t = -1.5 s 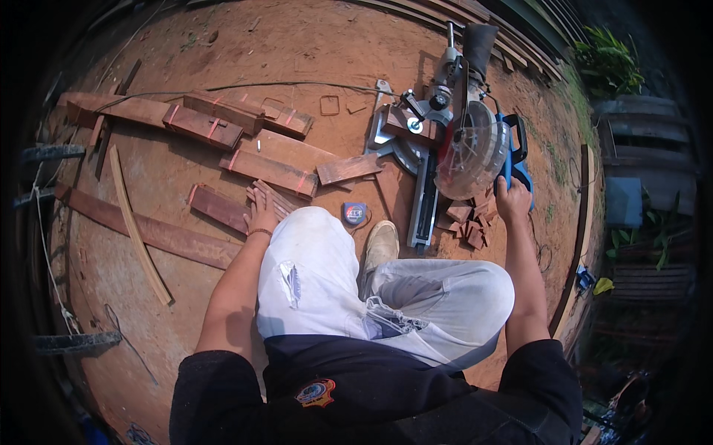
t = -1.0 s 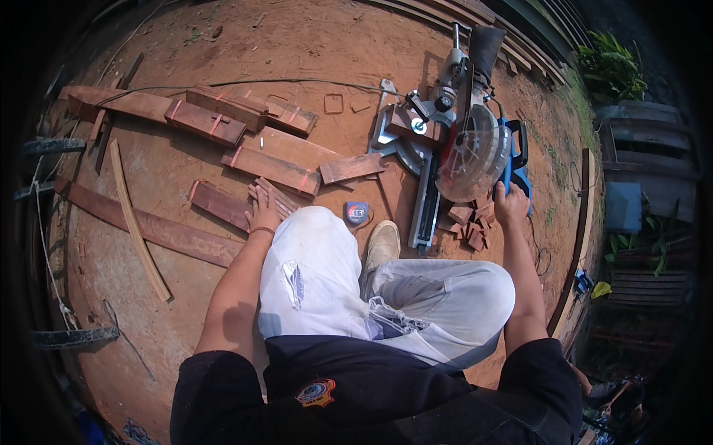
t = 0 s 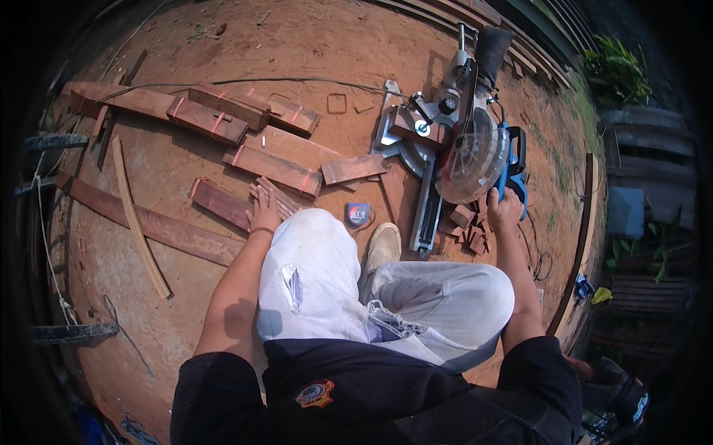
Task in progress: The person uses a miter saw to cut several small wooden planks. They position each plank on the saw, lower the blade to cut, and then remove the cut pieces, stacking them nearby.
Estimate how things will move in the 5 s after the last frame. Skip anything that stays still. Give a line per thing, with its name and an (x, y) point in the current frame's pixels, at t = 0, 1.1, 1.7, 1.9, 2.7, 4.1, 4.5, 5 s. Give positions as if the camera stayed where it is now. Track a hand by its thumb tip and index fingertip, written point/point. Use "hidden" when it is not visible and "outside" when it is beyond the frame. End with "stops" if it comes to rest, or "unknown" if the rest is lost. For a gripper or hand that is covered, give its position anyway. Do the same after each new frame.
miter saw with blue handle: (472, 156) (523, 101) stops
small wooden offcuts: hidden (479, 152) (461, 151) (463, 150) (466, 153) (453, 216) hidden hidden
left hand: (284, 208)/(270, 188) (278, 214)/(265, 186) (271, 196)/(261, 184) (272, 198)/(261, 187) (258, 195)/(255, 190) (246, 195)/(244, 195) (260, 190)/(257, 188) (259, 209)/(255, 206)
right hand: (494, 188)/(500, 190) (572, 193)/(567, 189) (454, 144)/(444, 151) (452, 144)/(447, 149) (467, 157)/(463, 158) (448, 146)/(441, 152) (451, 141)/(442, 149) (428, 94)/(439, 99)

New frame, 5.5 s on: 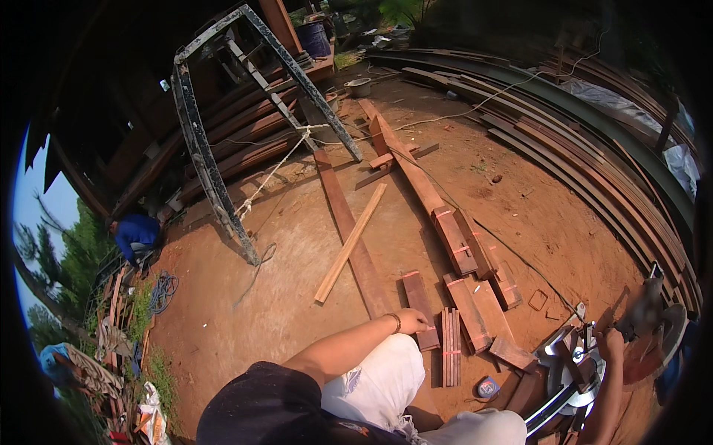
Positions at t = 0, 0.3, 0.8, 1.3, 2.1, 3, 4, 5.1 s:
hold-down clamp with black knob: (590, 336) (588, 340) (588, 337) (588, 340) (588, 340) (606, 330) (584, 301) (584, 301)
short brown planks: (568, 367) (568, 367) (568, 367) (568, 367) (568, 367) (568, 367) (563, 358) (505, 371)
left hand: (427, 329)/(425, 325) (422, 333)/(421, 328) (417, 336)/(418, 330) (422, 337)/(421, 331) (427, 338)/(426, 334) (427, 339)/(427, 334) (417, 328)/(417, 327) (496, 367)/(503, 365)
right hand: (600, 335)/(605, 337) (597, 341)/(602, 353) (597, 344)/(604, 355) (600, 349)/(606, 348) (603, 347)/(600, 332) (617, 321)/(622, 314) (549, 378)/(576, 362) (563, 374)/(581, 367)

